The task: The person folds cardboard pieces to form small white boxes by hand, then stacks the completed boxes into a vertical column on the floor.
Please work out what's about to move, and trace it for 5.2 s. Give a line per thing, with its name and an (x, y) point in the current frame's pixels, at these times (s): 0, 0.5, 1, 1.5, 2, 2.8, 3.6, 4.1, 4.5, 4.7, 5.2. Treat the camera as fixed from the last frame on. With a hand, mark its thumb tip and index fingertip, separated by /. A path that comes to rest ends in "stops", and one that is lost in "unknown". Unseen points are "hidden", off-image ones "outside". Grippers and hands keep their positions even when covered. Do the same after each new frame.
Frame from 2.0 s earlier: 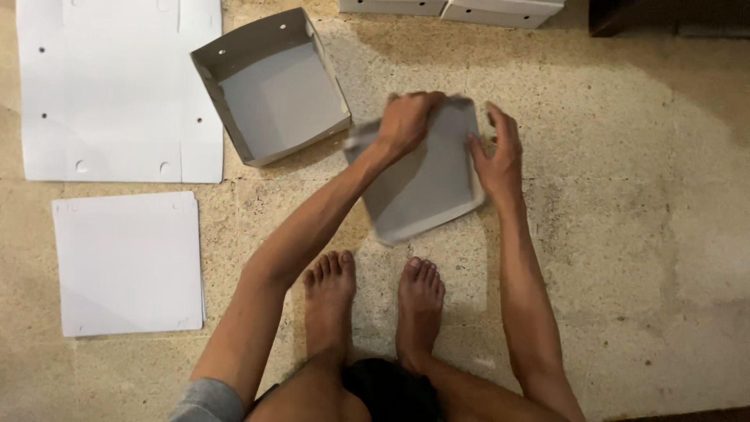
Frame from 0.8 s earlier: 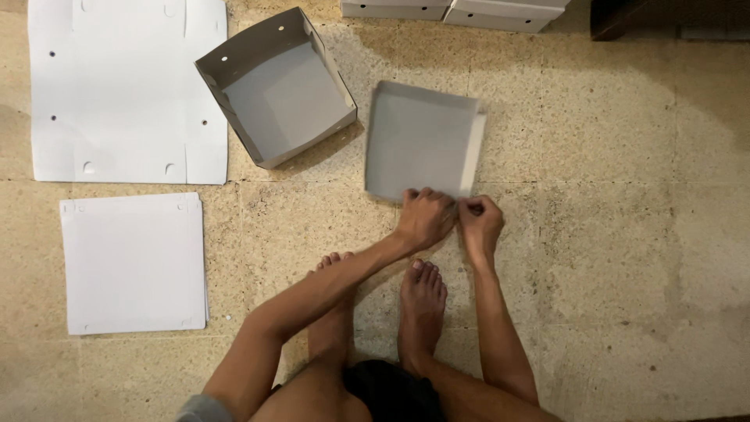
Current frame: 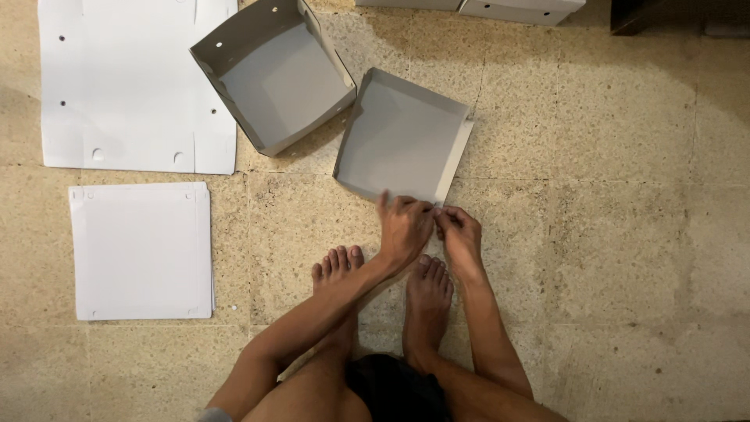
shallow cardboard box lid: (403, 141) (402, 135) (398, 132) (397, 129) (393, 131) (398, 133) (381, 169) (389, 184) (398, 185) stops
left hand: (430, 212)/(430, 209) (426, 205)/(424, 203) (421, 207)/(421, 205) (418, 206)/(420, 202) (414, 208)/(421, 206) (419, 199)/(426, 194) (391, 210)/(392, 192) (343, 233)/(333, 247) (341, 228)/(332, 241) (340, 238)/(329, 251) (341, 232)/(330, 243)
right hand: (436, 212)/(433, 213) (434, 204)/(430, 203) (423, 204)/(422, 203) (427, 206)/(423, 200) (424, 201)/(420, 200) (426, 207)/(423, 204) (427, 217)/(433, 228) (433, 234)/(438, 245) (434, 242)/(436, 256) stops

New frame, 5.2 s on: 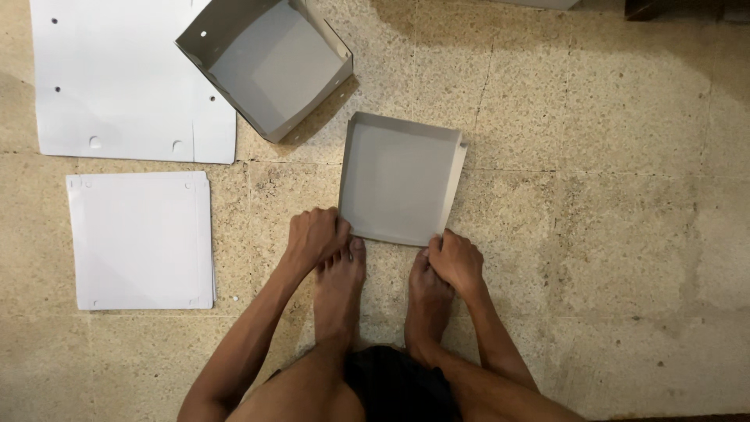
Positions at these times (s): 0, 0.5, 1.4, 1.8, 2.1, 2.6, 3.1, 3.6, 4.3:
shallow cardboard box lid: (401, 179) (400, 184) (406, 181) (408, 182) (406, 179) (393, 179) (388, 183) (386, 184) (382, 181)
left hand: (342, 224)/(331, 235) (345, 231)/(332, 243) (356, 217)/(331, 238) (465, 138)/(464, 134) (470, 143)/(468, 140) (455, 148)/(454, 142) (450, 149)/(449, 146) (447, 153)/(450, 148) (443, 151)/(445, 146)
right hand: (436, 236)/(441, 251) (439, 244)/(444, 258) (434, 237)/(444, 255) (483, 165)/(480, 171) (480, 158)/(470, 159) (462, 152)/(457, 155) (456, 152)/(451, 152) stops

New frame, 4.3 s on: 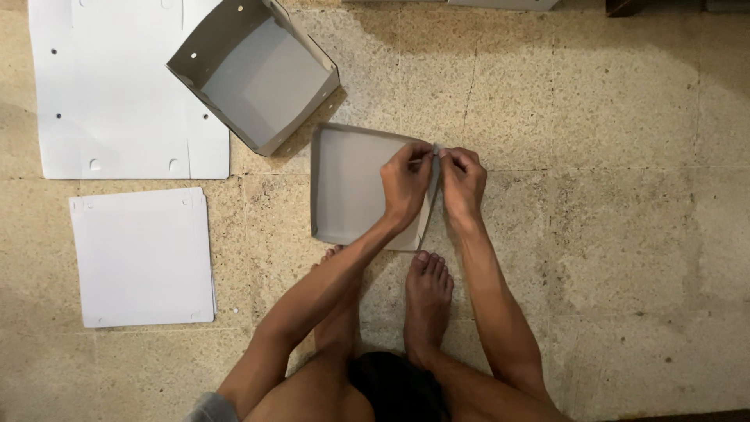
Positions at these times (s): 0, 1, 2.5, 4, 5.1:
shallow cardboard box lid: (373, 188) (377, 195) (382, 190) (390, 184) (376, 196)
left hand: (431, 155)/(432, 149) (434, 156)/(436, 145) (341, 152)/(330, 149) (351, 135)/(352, 121) (427, 161)/(440, 154)

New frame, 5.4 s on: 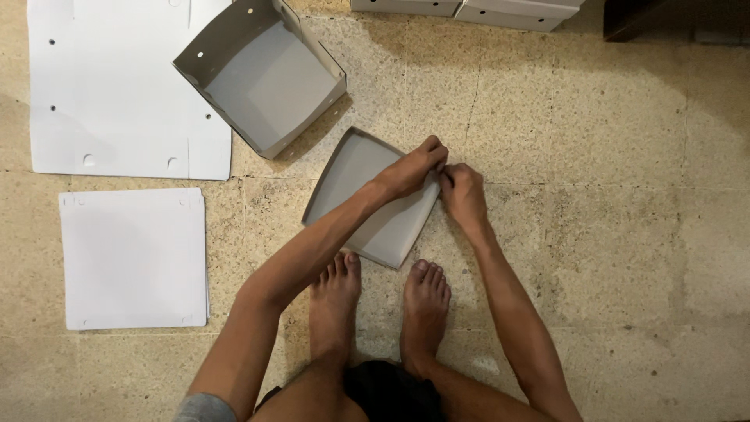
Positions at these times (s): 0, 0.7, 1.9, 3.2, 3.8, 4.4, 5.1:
shallow cardboard box lid: (373, 197) (397, 171) (352, 187) (344, 194) (356, 195) (394, 191) (392, 200)
left hand: (431, 168)/(442, 164) (428, 241)/(424, 235) (409, 234)/(410, 227) (393, 231)/(399, 227) (316, 244)/(309, 250) (341, 231)/(332, 239) (339, 239)/(326, 249)
right hand: (440, 175)/(439, 175) (435, 234)/(433, 239) (411, 224)/(408, 223) (402, 236)/(406, 237) (398, 238)/(410, 247) (432, 241)/(438, 258) (433, 252)/(440, 269)

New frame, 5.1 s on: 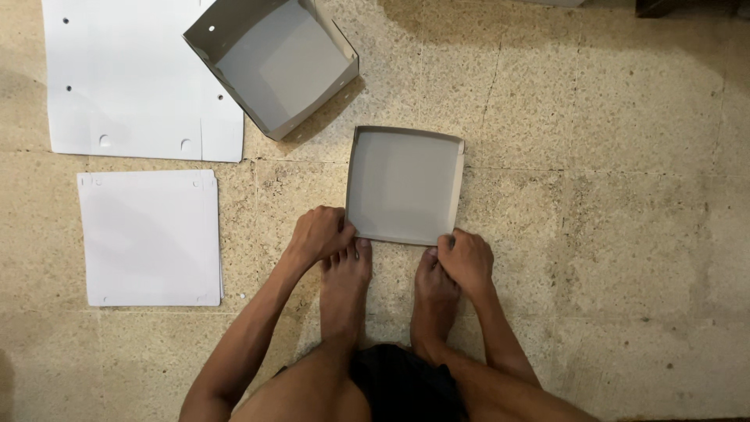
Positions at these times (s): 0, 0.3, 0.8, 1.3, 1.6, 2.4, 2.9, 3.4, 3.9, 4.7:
shallow cardboard box lid: (404, 185) (407, 186) (408, 187) (408, 188) (406, 185) (409, 171) (439, 99) (442, 97) (443, 95) (423, 153)
left hand: (350, 225)/(337, 235) (354, 229)/(340, 239) (354, 228)/(340, 240) (353, 230)/(340, 241) (351, 232)/(338, 241) (360, 217)/(348, 205) (379, 184)/(353, 150) (392, 148)/(382, 126) (391, 146)/(381, 126) (361, 192)/(355, 173)
right hand: (445, 239)/(451, 256) (444, 239)/(452, 255) (446, 245)/(452, 254) (447, 244)/(452, 258) (446, 242)/(452, 253) (448, 224)/(458, 240) (462, 188)/(503, 163) (474, 161)/(490, 141) (474, 159)/(486, 141) (450, 221)/(472, 196)

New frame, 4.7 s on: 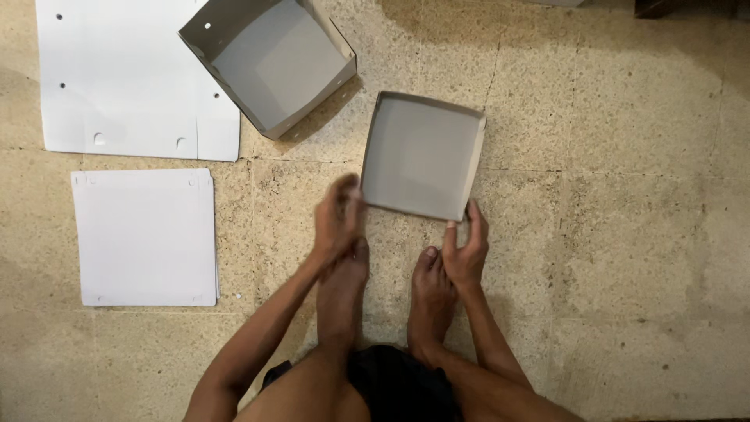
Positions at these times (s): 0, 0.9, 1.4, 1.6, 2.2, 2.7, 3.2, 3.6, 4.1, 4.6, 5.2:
shallow cardboard box lid: (423, 156) (423, 173) (433, 175) (436, 212) (466, 248) (490, 199) (444, 155) (378, 133) (364, 137) (365, 144) (367, 144)
deep cardboard box base with holes: (270, 59) (270, 59) (270, 59) (270, 59) (270, 59) (316, 92) (365, 145) (365, 145) (365, 145) (365, 145) (363, 151)
left hand: (361, 194)/(354, 175) (382, 128)/(395, 107) (391, 128)/(388, 103) (423, 137)/(416, 104) (433, 145)/(434, 91) (357, 145)/(370, 137) (375, 171)/(391, 168) (330, 155)/(316, 148) (318, 163)/(305, 159) (326, 194)/(311, 193) (337, 199)/(311, 194)
right hand: (450, 224)/(472, 199) (485, 137)/(480, 125) (531, 155)/(496, 122) (507, 172)/(466, 138) (479, 215)/(428, 209) (519, 197)/(486, 186) (492, 162)/(488, 157) (427, 136)/(427, 120) (421, 158)/(425, 146) (426, 183)/(424, 184) (433, 190)/(430, 196)

